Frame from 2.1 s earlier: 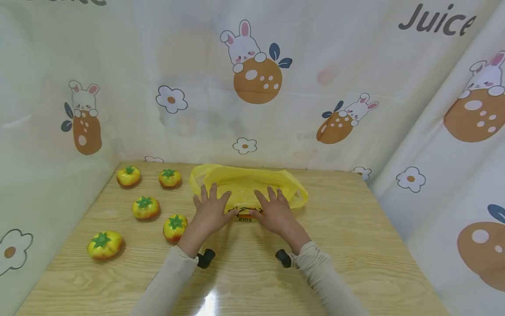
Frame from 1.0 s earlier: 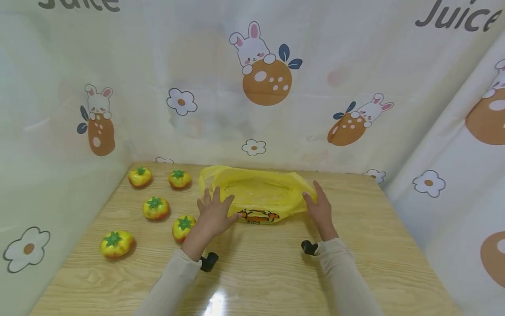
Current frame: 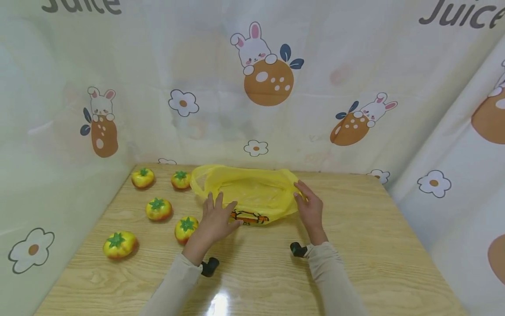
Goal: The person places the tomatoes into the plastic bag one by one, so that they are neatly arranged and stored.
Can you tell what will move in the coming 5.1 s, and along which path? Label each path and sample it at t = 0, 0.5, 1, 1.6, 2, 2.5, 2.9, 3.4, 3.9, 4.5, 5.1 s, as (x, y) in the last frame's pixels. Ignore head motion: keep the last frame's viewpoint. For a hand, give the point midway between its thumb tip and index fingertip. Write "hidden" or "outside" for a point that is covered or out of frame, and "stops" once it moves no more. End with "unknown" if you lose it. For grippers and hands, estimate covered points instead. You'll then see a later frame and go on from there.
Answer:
yellow-red tomato with green top: (120, 245) (120, 245) (120, 245) (120, 245) (120, 245) (122, 245) (112, 238) (151, 196) (183, 175) (198, 169) (217, 174)
left hand: (248, 210) (245, 214) (232, 215) (198, 211) (143, 229) (141, 238) (128, 233) (165, 196) (196, 177) (211, 170) (231, 174)
right hand: (302, 187) (300, 188) (300, 191) (300, 192) (303, 193) (299, 195) (298, 197) (301, 191) stops

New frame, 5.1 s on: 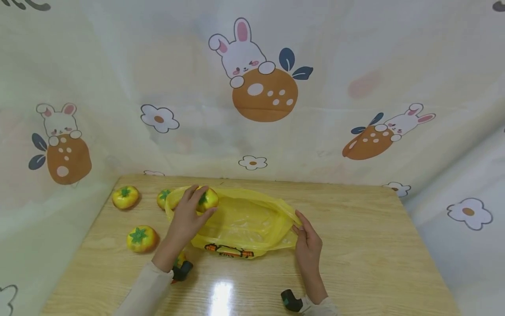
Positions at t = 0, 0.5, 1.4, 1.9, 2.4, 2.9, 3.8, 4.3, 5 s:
yellow plastic bag: (237, 221) (237, 222) (234, 216) (232, 215) stops
yellow-red tomato with green top: (175, 262) (175, 262) (175, 262) (175, 262) (175, 262) (173, 264) (171, 261) (164, 231) (198, 207)
left hand: (222, 197) (229, 205) (231, 196) (214, 206) (185, 239) (187, 252) (188, 255) (184, 227) (217, 206)

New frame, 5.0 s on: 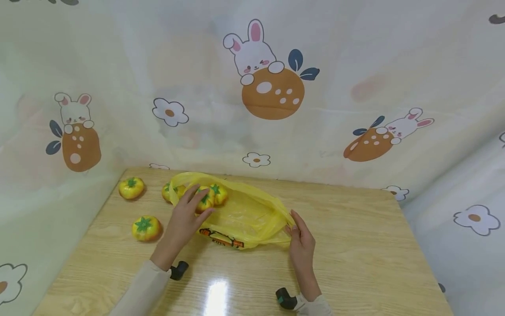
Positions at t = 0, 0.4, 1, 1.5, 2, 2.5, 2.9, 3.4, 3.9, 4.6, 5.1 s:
yellow-red tomato with green top: (203, 199) (218, 199) (235, 201) (240, 200) stops
left hand: (221, 199) (236, 198) (253, 202) (258, 200) (260, 197) (259, 196) (260, 197) (246, 202) (206, 211) (164, 226) (165, 222)

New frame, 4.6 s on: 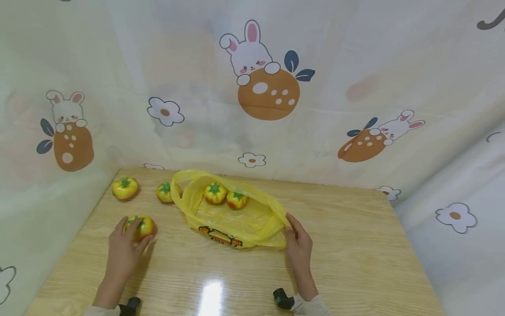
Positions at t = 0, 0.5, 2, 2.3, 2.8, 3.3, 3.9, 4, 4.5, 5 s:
yellow-red tomato with green top: (140, 228) (142, 226) (145, 228) (146, 220) (162, 207) (185, 198) (225, 202) (231, 206) (247, 209) (255, 205)
left hand: (159, 227) (160, 223) (163, 224) (164, 219) (181, 208) (204, 201) (240, 207) (246, 209) (262, 210) (269, 206)
right hand: (294, 218) (289, 215) (294, 204) (294, 205) stops

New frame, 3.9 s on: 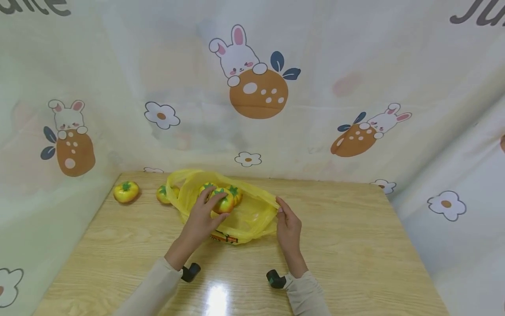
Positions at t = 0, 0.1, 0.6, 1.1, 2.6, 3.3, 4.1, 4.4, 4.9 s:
yellow-red tomato with green top: (222, 200) (229, 203) (245, 205) (254, 200) (254, 198) (243, 194) stops
left hand: (237, 204) (243, 206) (259, 206) (265, 203) (263, 203) (237, 203) (174, 196) (153, 189) (146, 186)

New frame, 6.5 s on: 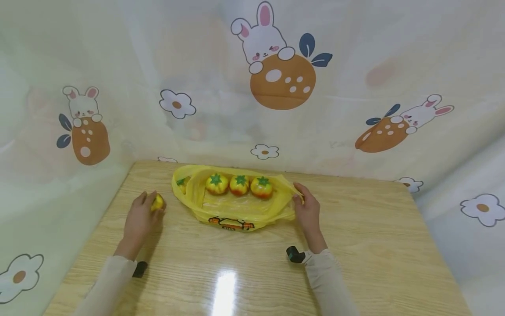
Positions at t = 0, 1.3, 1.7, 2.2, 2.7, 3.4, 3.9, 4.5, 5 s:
yellow-red tomato with green top: (154, 204) (149, 202) (153, 203) (153, 203) (153, 204) (151, 201) (150, 196) (149, 186) (149, 181)
left hand: (169, 199) (166, 198) (168, 199) (168, 199) (168, 199) (168, 197) (165, 193) (164, 183) (164, 177)

